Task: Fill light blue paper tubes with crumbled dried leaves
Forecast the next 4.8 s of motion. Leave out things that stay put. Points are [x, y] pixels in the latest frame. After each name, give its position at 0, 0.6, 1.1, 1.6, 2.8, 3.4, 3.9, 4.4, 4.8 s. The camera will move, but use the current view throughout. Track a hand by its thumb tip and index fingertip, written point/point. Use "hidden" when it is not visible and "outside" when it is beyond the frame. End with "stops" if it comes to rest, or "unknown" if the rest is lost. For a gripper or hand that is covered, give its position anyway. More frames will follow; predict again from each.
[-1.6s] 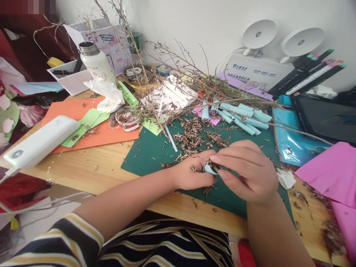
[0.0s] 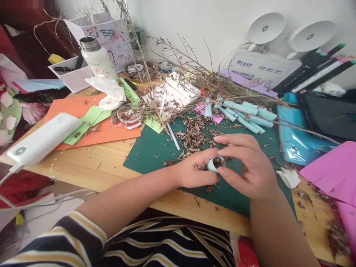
right hand: [220, 164]/[218, 157] [214, 178]/[216, 172] [240, 176]/[235, 179] [222, 171]/[242, 180] [225, 193]/[232, 191] [224, 168]/[219, 172] [246, 183]/[230, 165] unknown

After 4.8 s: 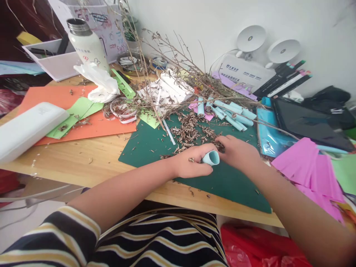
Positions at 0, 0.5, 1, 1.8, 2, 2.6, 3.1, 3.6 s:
pinch of crumbled dried leaves: [219, 145] [221, 147] [213, 150] [214, 151] [216, 152] [214, 154] [217, 151] [216, 156]
left hand: [210, 170]/[212, 163] [210, 170]/[212, 163] [210, 169]/[206, 165] [210, 168]/[214, 162] stops
right hand: [214, 149]/[217, 144] [219, 147]/[217, 147] [217, 157]/[211, 154] [218, 156]/[216, 159] [217, 156]/[212, 147] [215, 165]/[214, 161] [222, 160]/[230, 136] [218, 160]/[217, 150]

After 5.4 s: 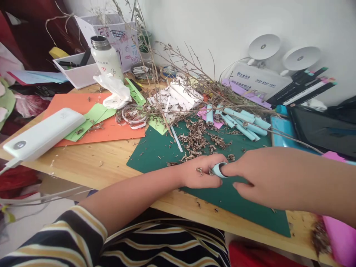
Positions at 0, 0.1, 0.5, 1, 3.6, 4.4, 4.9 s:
left hand: [221, 183]/[222, 173] [222, 184]/[223, 174] [222, 183]/[222, 173] [222, 182]/[221, 174] [220, 186]/[219, 176] [236, 183]/[229, 172] [215, 187]/[219, 182]
right hand: [246, 180]/[240, 184] [243, 177]/[236, 180] [252, 179]/[245, 184] [248, 178]/[243, 185] [272, 116]/[264, 121] [213, 174]/[200, 168] [207, 176]/[211, 171]

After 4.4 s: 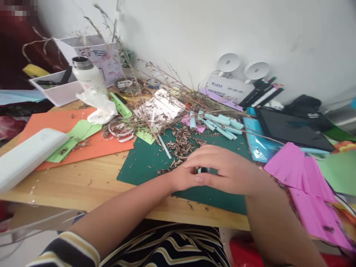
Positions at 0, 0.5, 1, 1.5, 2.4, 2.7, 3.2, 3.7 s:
light blue paper tube: [200, 171] [204, 173] [204, 176] [204, 176] [212, 178] stops
translucent white stick: [164, 146] [164, 146] [164, 146] [164, 146] [164, 146] [164, 146] [166, 147] [174, 131]
left hand: [219, 182]/[213, 173] [203, 189]/[207, 183] [186, 136]/[191, 139] [210, 174]/[225, 170] [211, 183]/[215, 176] [211, 185]/[214, 175] [212, 187]/[214, 176] [214, 186]/[216, 176]
right hand: [196, 177]/[186, 173] [195, 180]/[197, 175] [198, 183]/[196, 171] [197, 183]/[191, 166] [203, 189]/[196, 177] [196, 144]/[192, 148] [165, 147]/[169, 148] [179, 133]/[181, 134]

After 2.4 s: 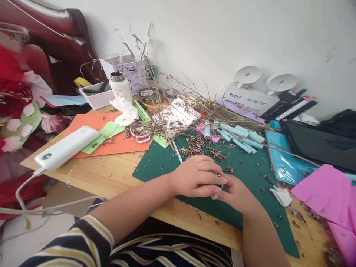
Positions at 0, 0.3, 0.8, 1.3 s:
translucent white stick: [177, 151] [177, 151] [178, 151] [187, 137]
right hand: [212, 196]/[206, 185] [209, 151]/[204, 155] [177, 151]/[181, 153] [192, 138]/[194, 140]

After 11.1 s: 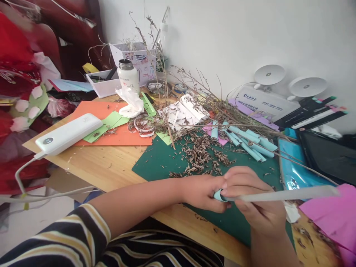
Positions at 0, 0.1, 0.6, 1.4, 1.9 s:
translucent white stick: [281, 195] [281, 200] [272, 185] [256, 172] [252, 173]
right hand: [234, 202]/[224, 196] [233, 200]/[223, 194] [236, 198]/[224, 196] [237, 194]/[227, 197] [224, 192]/[219, 196]

